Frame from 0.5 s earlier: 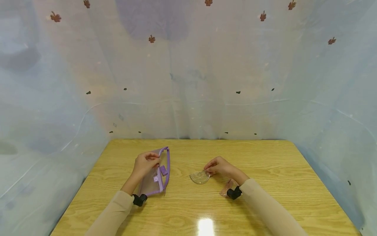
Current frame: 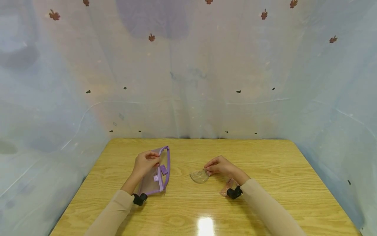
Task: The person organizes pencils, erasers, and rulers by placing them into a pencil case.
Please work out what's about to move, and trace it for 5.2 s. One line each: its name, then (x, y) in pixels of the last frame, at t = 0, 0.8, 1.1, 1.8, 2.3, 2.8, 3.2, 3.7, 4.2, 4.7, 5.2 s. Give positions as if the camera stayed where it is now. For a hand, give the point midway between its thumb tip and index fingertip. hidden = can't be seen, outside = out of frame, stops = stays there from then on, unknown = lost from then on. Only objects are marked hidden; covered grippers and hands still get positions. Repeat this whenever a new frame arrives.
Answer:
clear gray protractor: (200, 176) (200, 171) (200, 168) (198, 165) (194, 163) (189, 163) (185, 163) (182, 163) (177, 162) (172, 164) (167, 165)
right hand: (204, 169) (206, 164) (207, 162) (205, 160) (202, 160) (196, 160) (192, 160) (189, 160) (183, 159) (177, 160) (172, 162)

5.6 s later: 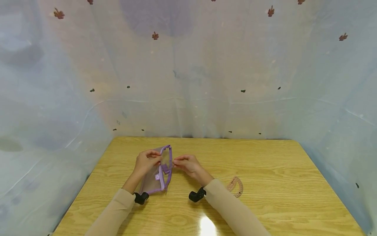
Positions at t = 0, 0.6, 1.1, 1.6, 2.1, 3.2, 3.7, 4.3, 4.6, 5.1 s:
right hand: (171, 162) (168, 162) (165, 163) (162, 166) (164, 165) (173, 161) (182, 161) (192, 160) (199, 159) (210, 161)

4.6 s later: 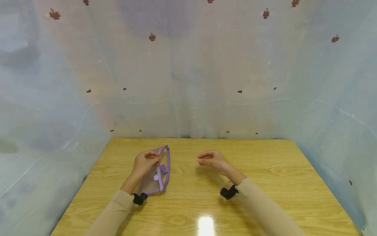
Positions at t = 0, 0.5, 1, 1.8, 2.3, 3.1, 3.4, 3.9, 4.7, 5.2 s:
right hand: (196, 160) (207, 161) (217, 165) (227, 172) (232, 178) (232, 183) stops

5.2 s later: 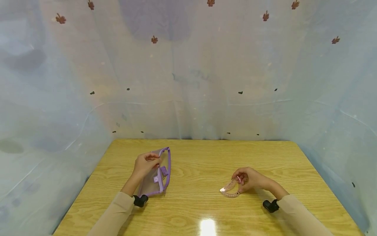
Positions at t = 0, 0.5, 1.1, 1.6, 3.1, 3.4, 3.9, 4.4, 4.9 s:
pink translucent protractor: (232, 189) (233, 189) (233, 189) (233, 189) (223, 169) (220, 167) (215, 165) (208, 163) (199, 159)
right hand: (234, 186) (233, 180) (235, 179) (236, 179) (231, 163) (228, 162) (222, 160) (214, 157) (207, 153)

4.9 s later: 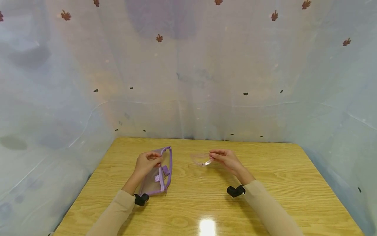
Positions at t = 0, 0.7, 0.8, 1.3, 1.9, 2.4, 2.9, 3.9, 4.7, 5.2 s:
pink translucent protractor: (201, 159) (192, 159) (190, 159) (183, 161) (175, 162) (170, 162) (167, 161) (165, 161) (162, 160) (161, 160)
right hand: (209, 154) (199, 154) (198, 154) (190, 155) (182, 157) (176, 158) (173, 157) (169, 158) (166, 157) (163, 158)

